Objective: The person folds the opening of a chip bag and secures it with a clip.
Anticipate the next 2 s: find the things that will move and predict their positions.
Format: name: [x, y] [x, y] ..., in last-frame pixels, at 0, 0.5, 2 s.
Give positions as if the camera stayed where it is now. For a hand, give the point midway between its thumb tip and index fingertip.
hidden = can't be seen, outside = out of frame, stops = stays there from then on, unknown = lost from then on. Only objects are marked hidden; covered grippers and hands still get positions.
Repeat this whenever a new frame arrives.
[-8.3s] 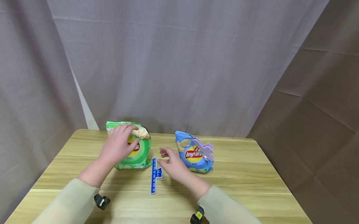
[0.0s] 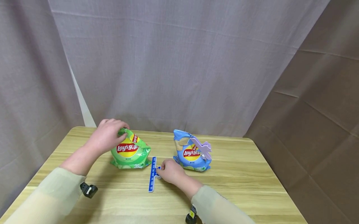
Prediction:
blue and white bag clip: [154, 174] [154, 174] [159, 168]
right hand: [166, 171] [166, 169] [166, 163]

